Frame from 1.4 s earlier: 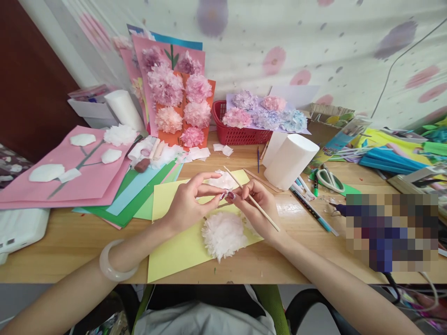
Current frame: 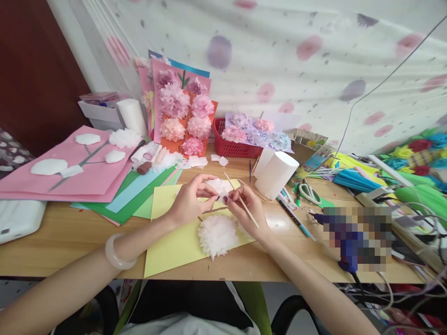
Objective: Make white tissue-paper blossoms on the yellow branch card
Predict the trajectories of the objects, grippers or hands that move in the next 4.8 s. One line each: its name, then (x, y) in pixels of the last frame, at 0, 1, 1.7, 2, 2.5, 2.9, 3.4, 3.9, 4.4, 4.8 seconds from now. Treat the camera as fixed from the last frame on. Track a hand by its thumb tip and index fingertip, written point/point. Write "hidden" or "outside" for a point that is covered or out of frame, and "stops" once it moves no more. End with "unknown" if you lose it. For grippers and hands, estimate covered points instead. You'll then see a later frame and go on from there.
wooden skewer stick: (242, 200) (254, 181) (240, 197) (244, 197) (243, 199) (244, 196) (243, 196) (246, 190) (248, 193) (247, 193)
left hand: (217, 198)/(216, 181) (211, 189)/(211, 175) (217, 199)/(217, 181) (219, 199)/(217, 181) (221, 198)/(219, 181) (218, 192)/(219, 191) (222, 202)/(225, 193) (224, 198)/(221, 189) (223, 200)/(222, 201) (223, 203)/(227, 206)
right hand: (226, 200)/(235, 201) (258, 171)/(250, 171) (251, 189)/(243, 183) (251, 189)/(245, 184) (248, 190)/(243, 186) (249, 189)/(244, 186) (247, 189)/(242, 186) (257, 185)/(255, 182) (256, 186)/(252, 184) (254, 187)/(250, 184)

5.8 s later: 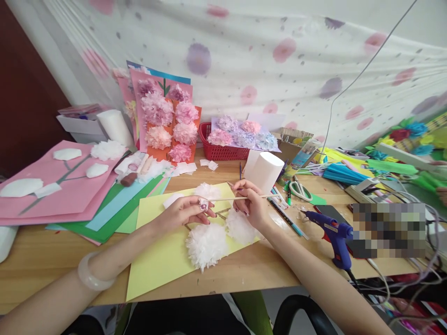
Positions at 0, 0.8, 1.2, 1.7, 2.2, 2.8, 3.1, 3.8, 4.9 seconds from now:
wooden skewer stick: (240, 198) (226, 199) (225, 198) (226, 199) (226, 198) (232, 198) (235, 200) (229, 201) hidden
left hand: (209, 207)/(212, 208) (194, 190)/(192, 195) (192, 190)/(193, 194) (193, 196)/(192, 204) (195, 197)/(192, 201) (194, 198)/(191, 205) (198, 198)/(192, 205) (198, 195)/(192, 201) (192, 211)/(192, 195)
right hand: (239, 190)/(235, 190) (229, 185)/(221, 202) (226, 185)/(218, 201) (225, 186)/(218, 201) (225, 186)/(217, 200) (236, 183)/(222, 199) (235, 184)/(224, 202) (227, 188)/(219, 205) unknown

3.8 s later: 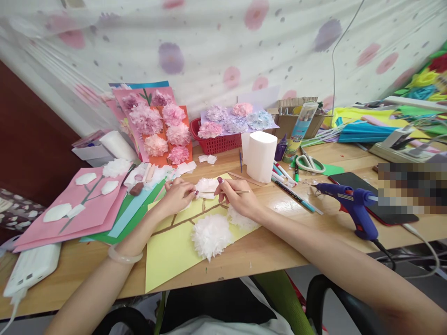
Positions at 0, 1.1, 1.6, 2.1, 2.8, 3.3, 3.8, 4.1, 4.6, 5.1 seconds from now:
wooden skewer stick: (223, 192) hidden (195, 164) (233, 171) (241, 181) (240, 179) (238, 178) (238, 180) (235, 186) (231, 185)
small white tissue square: hidden hidden hidden hidden hidden (170, 172) (179, 178) (172, 176) (190, 190) (208, 192)
left hand: (198, 192)/(195, 199) (196, 208)/(195, 194) (196, 210)/(194, 194) (192, 202)/(190, 189) (167, 176)/(169, 179) (168, 172)/(170, 172) (174, 178)/(175, 178) (173, 182)/(174, 180) (187, 189)/(186, 191) (198, 192)/(196, 195)

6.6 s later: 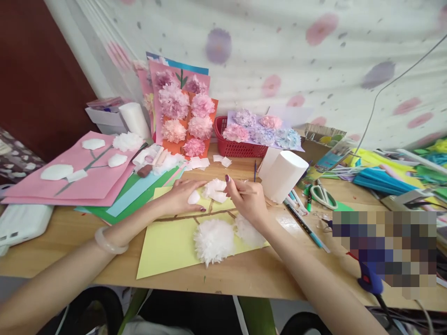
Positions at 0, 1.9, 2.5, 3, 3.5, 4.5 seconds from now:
wooden skewer stick: (234, 193) (271, 200) (266, 204) (263, 203) (263, 203) (261, 197)
small white tissue square: hidden hidden hidden hidden (177, 159) (219, 193)
left hand: (204, 208)/(207, 183) (166, 156)/(171, 154) (173, 157)/(174, 149) (168, 155)/(169, 154) (171, 160)/(175, 154) (210, 192)/(221, 188)
right hand: (226, 178)/(226, 195) (273, 213)/(259, 194) (259, 192)/(250, 190) (256, 191)/(246, 191) (256, 191)/(245, 191) (261, 182)/(245, 195)

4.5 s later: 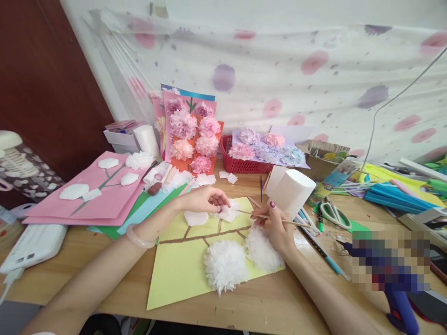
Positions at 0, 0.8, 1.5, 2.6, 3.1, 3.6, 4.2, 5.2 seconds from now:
wooden skewer stick: (270, 218) (266, 216) (278, 217) (284, 220) (272, 223) (266, 219) (254, 207) (272, 214)
left hand: (219, 212)/(229, 208) (223, 202)/(229, 203) (233, 207)/(237, 198) (231, 206)/(236, 196) (232, 205)/(236, 196) (218, 222)/(228, 188) (212, 235)/(222, 196) (215, 235)/(223, 197)
right hand: (270, 203)/(254, 215) (263, 203)/(252, 214) (276, 200)/(260, 212) (295, 206)/(271, 220) (268, 206)/(257, 220) (259, 206)/(254, 218) (244, 197)/(248, 215) (276, 194)/(264, 213)

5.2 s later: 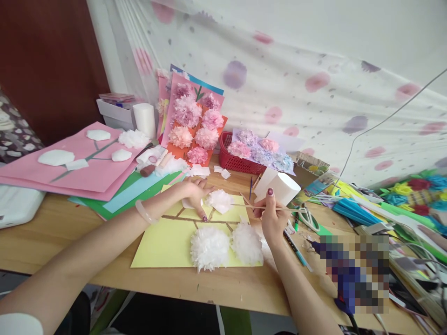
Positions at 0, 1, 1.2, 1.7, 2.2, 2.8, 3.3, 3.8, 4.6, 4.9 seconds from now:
wooden skewer stick: (261, 207) (269, 199) (271, 195) (257, 204) (260, 202) (258, 217) (251, 215) (243, 212) (279, 210) (266, 208)
small white tissue square: hidden (223, 173) (224, 172) (239, 199) (236, 194) (221, 208) (221, 206) (222, 205) hidden hidden
left hand: (204, 222)/(215, 189) (233, 182)/(228, 185) (235, 181)/(235, 185) (247, 194)/(245, 208) (233, 192)/(233, 194) (222, 201)/(221, 204) (220, 200)/(222, 192) (205, 220)/(213, 190) (214, 212)/(218, 190) (229, 196)/(226, 192)
right hand: (268, 190)/(254, 206) (295, 190)/(273, 200) (272, 190)/(262, 189) (240, 202)/(247, 205) (243, 199)/(249, 203) (276, 201)/(252, 219) (261, 201)/(244, 216) (246, 200)/(238, 216) (295, 191)/(272, 211) (284, 190)/(265, 209)

